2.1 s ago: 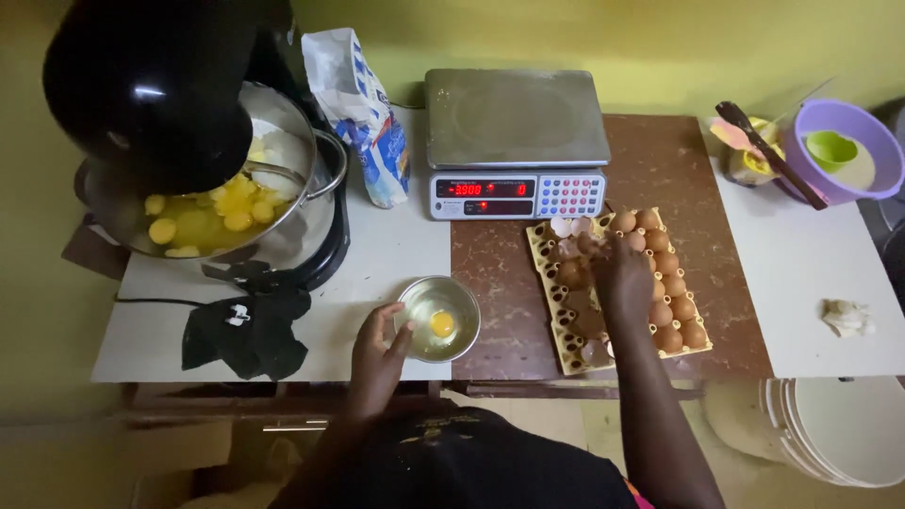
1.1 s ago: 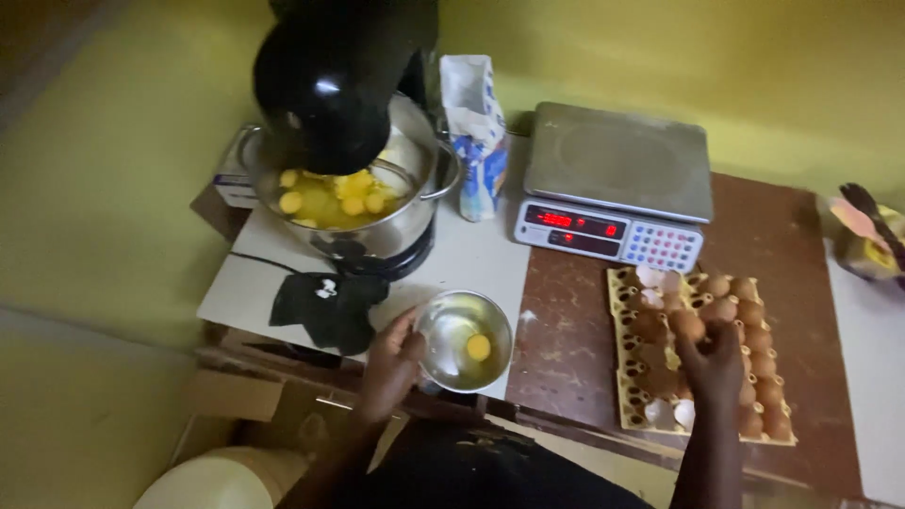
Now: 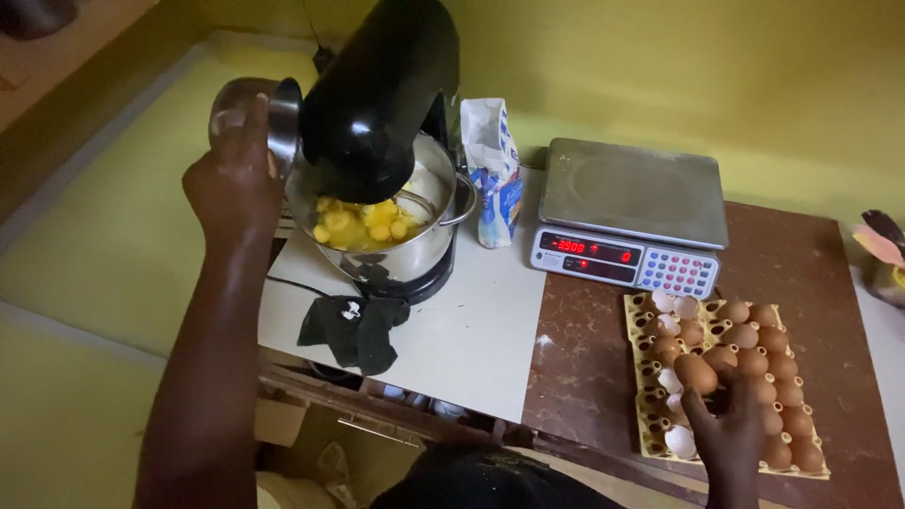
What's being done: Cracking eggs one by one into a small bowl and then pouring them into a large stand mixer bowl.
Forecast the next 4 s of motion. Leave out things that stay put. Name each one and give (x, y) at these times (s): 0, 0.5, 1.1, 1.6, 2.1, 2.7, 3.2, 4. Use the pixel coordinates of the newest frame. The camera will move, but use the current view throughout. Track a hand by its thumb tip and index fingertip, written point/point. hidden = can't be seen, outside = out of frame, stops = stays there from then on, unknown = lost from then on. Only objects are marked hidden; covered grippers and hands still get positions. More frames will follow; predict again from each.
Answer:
small steel bowl: (257, 124) (261, 123) (231, 227) (418, 353) (518, 361) (523, 356) stops
brown egg: (694, 373) (689, 368) (669, 366) (608, 389) (576, 373) (533, 352) stops
left hand: (260, 151)/(257, 98) (258, 151)/(267, 101) (197, 237)/(195, 218) (390, 363)/(396, 358) (487, 362)/(480, 338) (523, 353)/(536, 334) (522, 364)/(527, 339) (524, 361)/(523, 332)
right hand: (691, 392)/(714, 368) (688, 386)/(706, 361) (664, 387)/(684, 352) (611, 403)/(623, 383) (595, 402)/(597, 366) (542, 347)/(538, 336) (532, 363)/(534, 336) (541, 380)/(556, 349)

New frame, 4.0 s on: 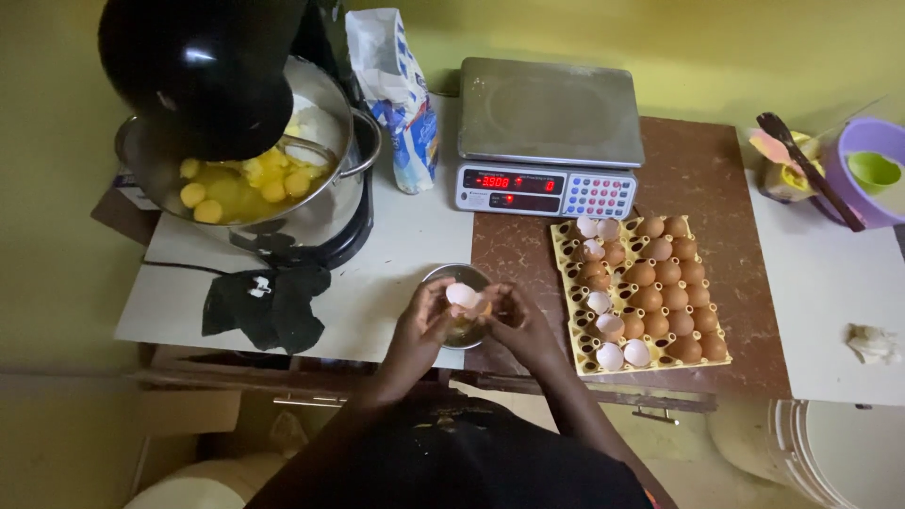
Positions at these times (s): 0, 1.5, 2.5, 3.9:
small steel bowl: (457, 307) (455, 306) (58, 136) (101, 252)
brown egg: (465, 298) (621, 275) stops
brown egg: (641, 274) (647, 284) (612, 296) (573, 302)
left hand: (458, 313)/(454, 281) (417, 314)/(411, 289) outside (59, 273)/(68, 279)
right hand: (478, 327)/(490, 292) (664, 296)/(660, 302) (626, 306)/(615, 280) (579, 310)/(575, 284)

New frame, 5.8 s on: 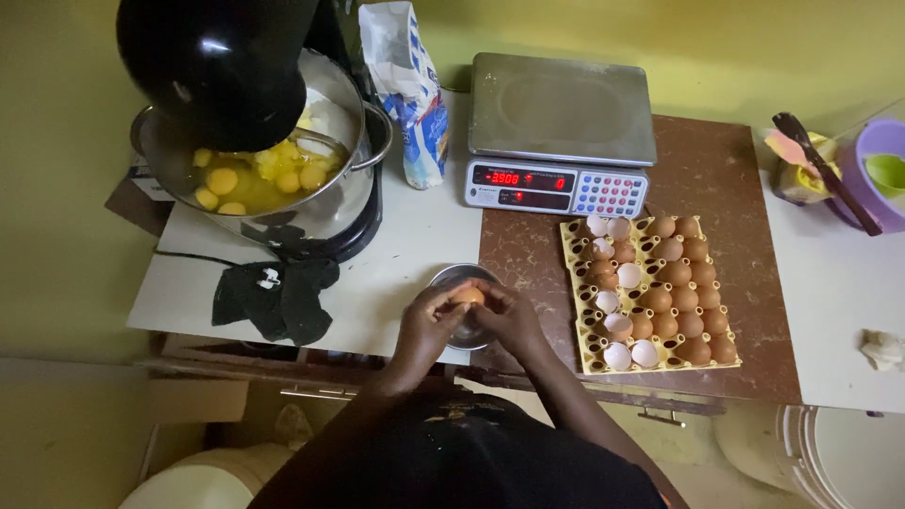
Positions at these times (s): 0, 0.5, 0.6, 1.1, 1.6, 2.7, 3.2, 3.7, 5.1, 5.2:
small steel bowl: (464, 305) (464, 305) (464, 305) (464, 305) (464, 305) (464, 305) (464, 305) (470, 317) (71, 75) (68, 60)
brown egg: (468, 296) (464, 301) (463, 303) (467, 288) (483, 310) hidden hidden hidden hidden hidden
brown egg: (656, 300) (656, 300) (656, 300) (656, 300) (656, 300) (656, 300) hidden hidden (641, 323) (642, 330)
left hand: (468, 310)/(469, 283) (460, 318)/(473, 289) (459, 316)/(467, 292) (461, 310)/(471, 300) (468, 310)/(467, 297) (360, 330)/(369, 318) (406, 325)/(411, 308) (437, 330)/(432, 302) (88, 108)/(66, 30) (86, 95)/(66, 19)
right hand: (471, 310)/(474, 282) (478, 311)/(465, 285) (480, 313)/(466, 290) (488, 314)/(468, 288) (488, 334)/(498, 290) (699, 305)/(701, 302) (661, 303)/(664, 290) (661, 312)/(672, 329) (645, 331)/(652, 309) (641, 334)/(637, 307)

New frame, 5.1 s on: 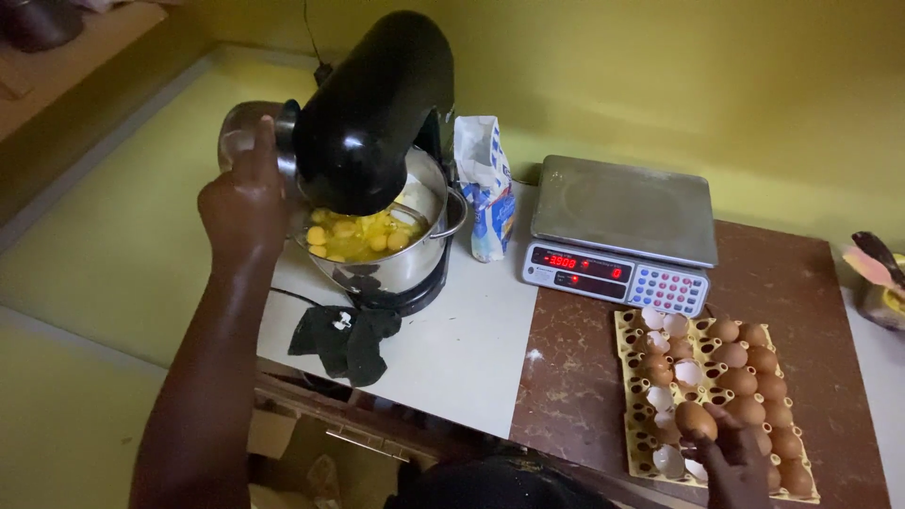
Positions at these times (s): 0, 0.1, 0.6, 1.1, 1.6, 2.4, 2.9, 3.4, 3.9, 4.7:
small steel bowl: (262, 146) (263, 137) (252, 161) (254, 286) (504, 385) (519, 375) stops
brown egg: (694, 420) (692, 423) (671, 420) (632, 411) (594, 410) (545, 368) (525, 372) (527, 370) (531, 363) (536, 377)
left hand: (261, 167)/(266, 118) (262, 159)/(269, 112) (214, 168)/(200, 132) (224, 296)/(225, 278) (471, 384)/(470, 354) (524, 380)/(538, 349) (527, 385)/(527, 357) (521, 385)/(531, 357) (517, 379)/(526, 360) (527, 392)/(527, 361)
right hand: (697, 428)/(708, 408) (689, 425)/(687, 399) (671, 430)/(679, 405) (634, 419)/(637, 398) (587, 421)/(604, 390) (554, 372)/(551, 352) (527, 386)/(534, 360) (530, 384)/(530, 361) (547, 379)/(537, 362) (537, 402)/(554, 350)

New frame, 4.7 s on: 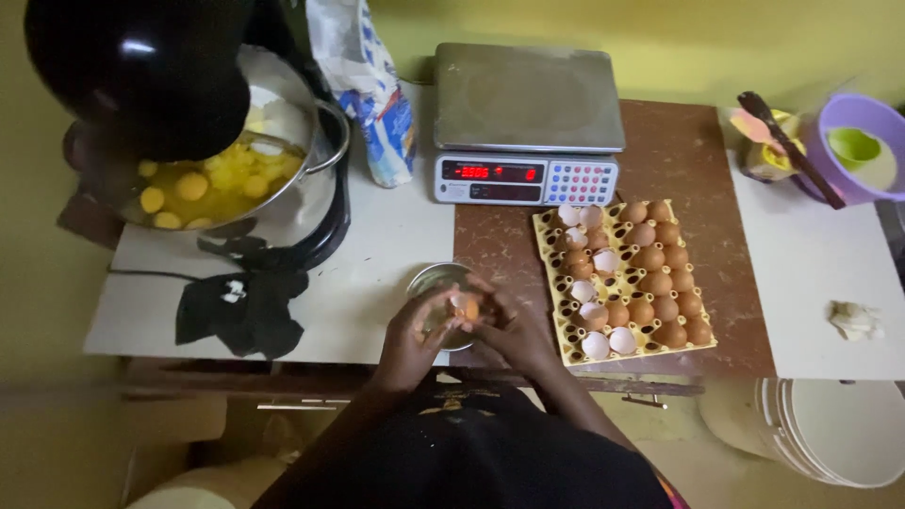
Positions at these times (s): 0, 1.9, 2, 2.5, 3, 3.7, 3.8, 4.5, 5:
small steel bowl: (445, 305) (445, 305) (445, 305) (445, 305) (445, 305) (445, 305) (445, 305) (447, 324) (448, 320)
brown egg: (464, 305) (605, 292) stops
pink spatula: (764, 137) (761, 168) (759, 170) (759, 170) (747, 172) (750, 171) (738, 174) (499, 314) (472, 324)
yellow margarine tub: (769, 153) (747, 167) (729, 184) stops
dark wooden spoon: (790, 148) (754, 173) stops
long metal spoon: hidden (781, 130) (783, 152) stops
left hand: (458, 322)/(452, 292) (398, 330)/(391, 306) (407, 330)/(404, 305) (464, 318)/(463, 298) (455, 327)/(453, 308) (439, 326)/(407, 306) (432, 335)/(399, 315) (403, 330)/(404, 303) (405, 337)/(392, 308)
right hand: (468, 329)/(477, 273) (709, 193)/(706, 191) (679, 214)/(670, 214) (760, 223)/(761, 189) (746, 230)/(764, 200) (736, 235)/(718, 240) (725, 246)/(709, 246) (561, 311)/(562, 303) (524, 321)/(533, 318)

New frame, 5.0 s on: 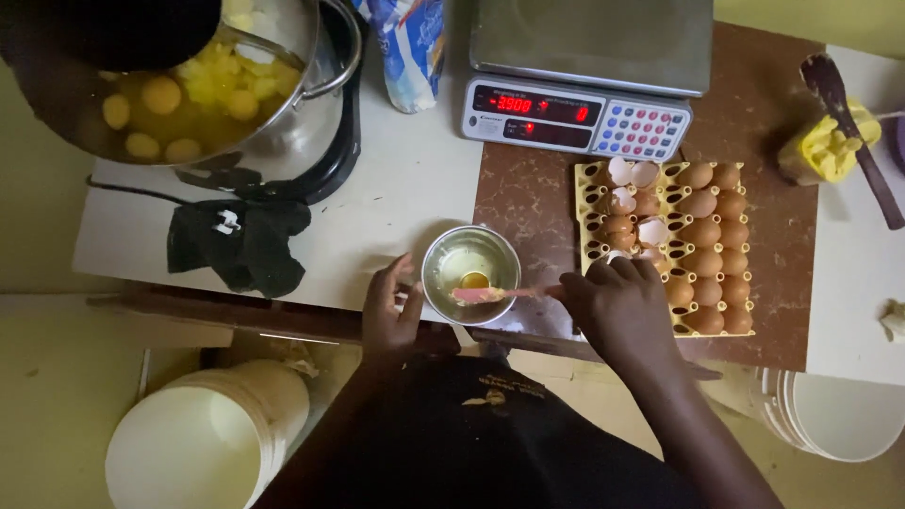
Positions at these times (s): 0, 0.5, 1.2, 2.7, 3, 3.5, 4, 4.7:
pink spatula: (503, 294) (501, 296) (493, 296) (507, 280) (649, 240) (828, 217) (838, 130) (843, 161)
left hand: (421, 286)/(409, 253) (429, 310)/(420, 278) (428, 311)/(418, 281) (428, 305)/(427, 300) (515, 296)/(508, 293) (610, 275)/(634, 244) (533, 283)/(537, 259) (421, 276)/(421, 249)
right hand: (557, 288)/(568, 285) (555, 290)/(568, 294) (551, 294)/(557, 296) (564, 305)/(565, 310) (667, 309)/(653, 328) (784, 296)/(801, 292) (828, 194)/(850, 189) (681, 308)/(669, 270)

